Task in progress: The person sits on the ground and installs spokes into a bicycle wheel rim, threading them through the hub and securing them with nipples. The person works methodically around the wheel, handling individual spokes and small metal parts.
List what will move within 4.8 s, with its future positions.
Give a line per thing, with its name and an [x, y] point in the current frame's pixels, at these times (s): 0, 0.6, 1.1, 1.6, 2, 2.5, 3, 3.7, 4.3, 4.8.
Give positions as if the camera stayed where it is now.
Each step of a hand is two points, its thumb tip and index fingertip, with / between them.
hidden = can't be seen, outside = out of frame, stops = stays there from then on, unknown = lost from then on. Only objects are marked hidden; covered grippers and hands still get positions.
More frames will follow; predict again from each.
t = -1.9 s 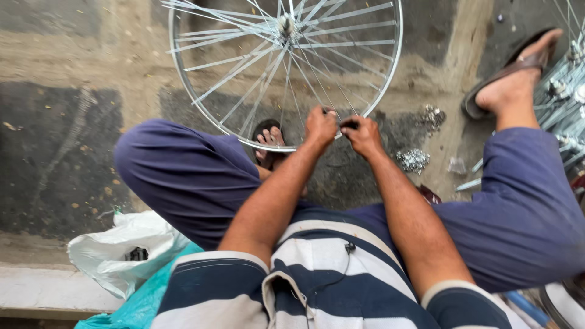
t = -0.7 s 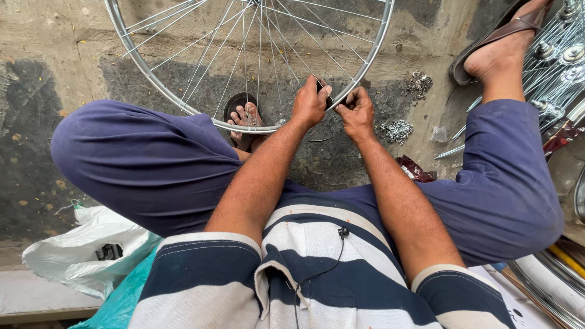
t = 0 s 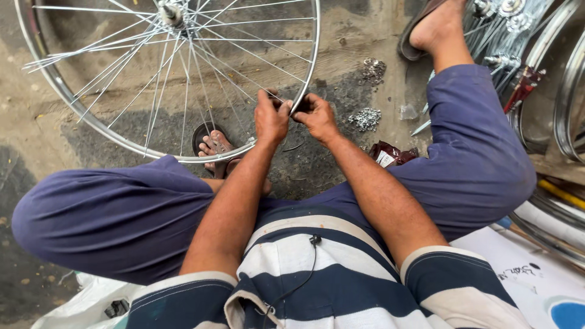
silver spoked bicycle wheel: [178, 26] [176, 21] [177, 21] [176, 27] [175, 30] [174, 24] [173, 22] [202, 42] [202, 43] [195, 30]
left hand: [288, 102]/[274, 92] [290, 100]/[276, 89] [293, 99]/[277, 90] [292, 96]/[275, 85] [292, 96]/[274, 88] [295, 97]/[277, 87] [292, 96]/[275, 87] [307, 107]/[309, 104] [302, 109]/[300, 103] [287, 107]/[268, 89]
right hand: [294, 113]/[295, 103] [377, 85]/[382, 82] [374, 81]/[376, 78] [357, 101]/[357, 96] [351, 119]/[354, 116] [346, 116]/[346, 118] [344, 118]/[352, 116] [311, 100]/[310, 104] [308, 111]/[306, 108] [311, 103]/[315, 92]

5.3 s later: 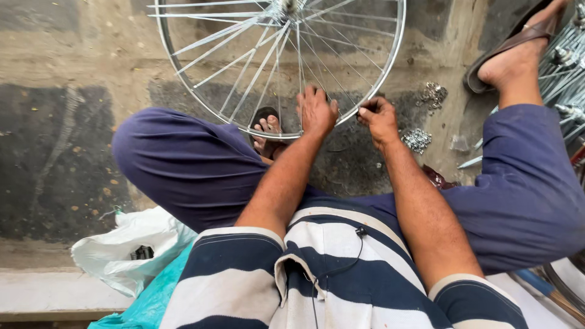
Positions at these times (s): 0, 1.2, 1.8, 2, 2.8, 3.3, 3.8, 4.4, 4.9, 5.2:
silver spoked bicycle wheel: [286, 18] [276, 34] [275, 15] [275, 14] [272, 13] [269, 23] [267, 27] [265, 31] [264, 32] [270, 22]
left hand: [335, 105]/[324, 100] [342, 102]/[336, 101] [345, 111]/[337, 98] [349, 110]/[340, 97] [350, 109]/[339, 98] [353, 105]/[342, 94] [351, 106]/[338, 97] [350, 105]/[337, 95] [350, 106]/[338, 97] [349, 111]/[335, 98]
right hand: [361, 110]/[363, 106] [350, 120]/[361, 118] [367, 121]/[370, 118] [409, 120]/[413, 118] [431, 110]/[437, 111] [400, 117]/[401, 112] [408, 116]/[409, 114] [393, 135]/[389, 128] [390, 142]/[386, 133] [382, 137]/[384, 139]

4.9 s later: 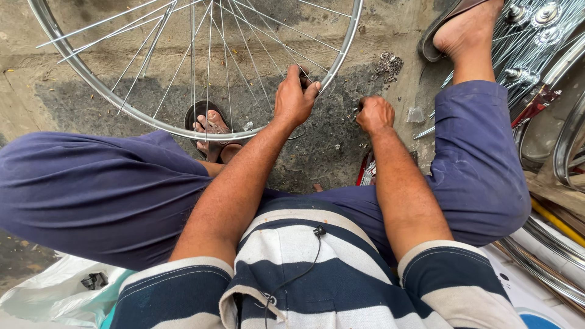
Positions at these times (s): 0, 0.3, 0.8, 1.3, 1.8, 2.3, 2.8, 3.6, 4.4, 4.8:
silver spoked bicycle wheel: [203, 5] outside outside outside outside [239, 5] outside outside stops
thin steel spoke: hidden hidden hidden hidden [202, 69] [174, 63] [214, 53] [265, 64] [271, 42] [270, 41]
left hand: [318, 86]/[304, 76] [318, 91]/[300, 77] [298, 84]/[294, 80] [266, 55]/[254, 59] [223, 34]/[221, 38] outside/[201, 3] [228, 47]/[213, 59] [289, 91]/[285, 85] [308, 85]/[300, 83] [308, 85]/[300, 83]
right hand: [364, 116]/[360, 105] [356, 111]/[357, 112] [356, 98]/[361, 94] [310, 99]/[308, 92] [310, 78]/[309, 78] [325, 64]/[323, 65] [274, 124]/[271, 119] [281, 129]/[279, 121] [318, 108]/[324, 100] [315, 103]/[328, 99]

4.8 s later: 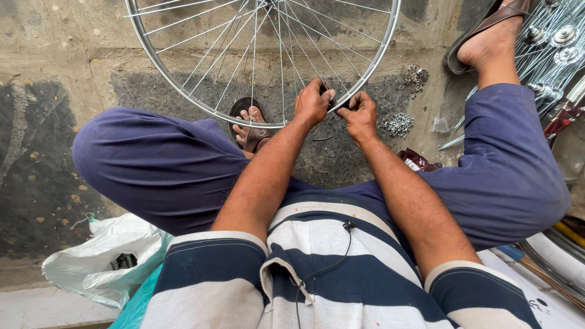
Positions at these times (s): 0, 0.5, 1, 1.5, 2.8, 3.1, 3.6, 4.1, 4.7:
silver spoked bicycle wheel: [268, 9] [268, 5] outside outside [257, 1] outside outside outside outside
left hand: [333, 92]/[326, 90] [334, 93]/[327, 91] [340, 91]/[332, 76] [341, 87]/[327, 76] [348, 92]/[333, 78] [347, 94]/[331, 78] [344, 95]/[331, 81] [344, 93]/[331, 81] [342, 95]/[335, 79]
right hand: [338, 109]/[352, 106] [341, 107]/[350, 105] [353, 103]/[358, 99] [412, 83]/[416, 80] [374, 126]/[382, 126] [371, 114]/[372, 114] [389, 86]/[392, 83] [377, 94]/[377, 87] [375, 96]/[374, 85]

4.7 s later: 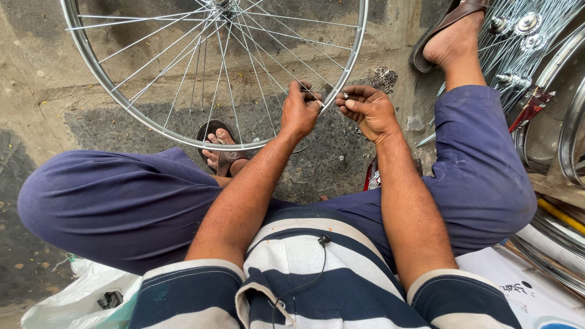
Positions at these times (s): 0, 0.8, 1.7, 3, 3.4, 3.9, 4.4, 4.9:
silver spoked bicycle wheel: [223, 13] [222, 15] [221, 23] [220, 5] outside outside outside [225, 7]
left hand: [316, 103]/[308, 87] [321, 101]/[306, 86] [310, 97]/[303, 93] [321, 96]/[310, 89] [329, 95]/[316, 87] stops
right hand: [349, 100]/[347, 90] [345, 98]/[345, 92] [331, 106]/[336, 99] [327, 109]/[329, 103] [386, 80]/[390, 77] [393, 67]/[396, 63] [397, 80]/[397, 77] [380, 108]/[379, 102]

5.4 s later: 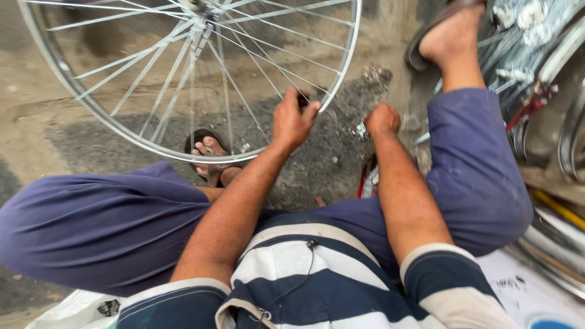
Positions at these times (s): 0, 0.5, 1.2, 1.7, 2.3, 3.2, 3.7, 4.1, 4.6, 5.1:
silver spoked bicycle wheel: [198, 16] [205, 14] [207, 13] [208, 13] [207, 13] [207, 11] [209, 22] [210, 20] [215, 30] [208, 33]
thin steel spoke: hidden hidden hidden hidden hidden [233, 71] [231, 79] [232, 79] [254, 72] [257, 68]
small metal spoke nipple: hidden hidden [361, 93] [361, 95] [327, 93] hidden hidden hidden hidden hidden
left hand: [319, 104]/[304, 96] [317, 105]/[307, 99] [312, 105]/[305, 98] [312, 109]/[305, 97] [314, 97]/[297, 91] [236, 46]/[232, 50] [244, 95]/[235, 87] [256, 115]/[235, 86] [296, 109]/[288, 103] [298, 102]/[292, 100]
right hand: [367, 116]/[375, 116] [371, 119]/[377, 115] [370, 93]/[369, 86] [365, 101]/[370, 93] [335, 92]/[338, 85] [336, 80]/[340, 75] [336, 77]/[341, 72] [333, 74]/[339, 69] [338, 89]/[340, 83] [313, 116]/[321, 108]

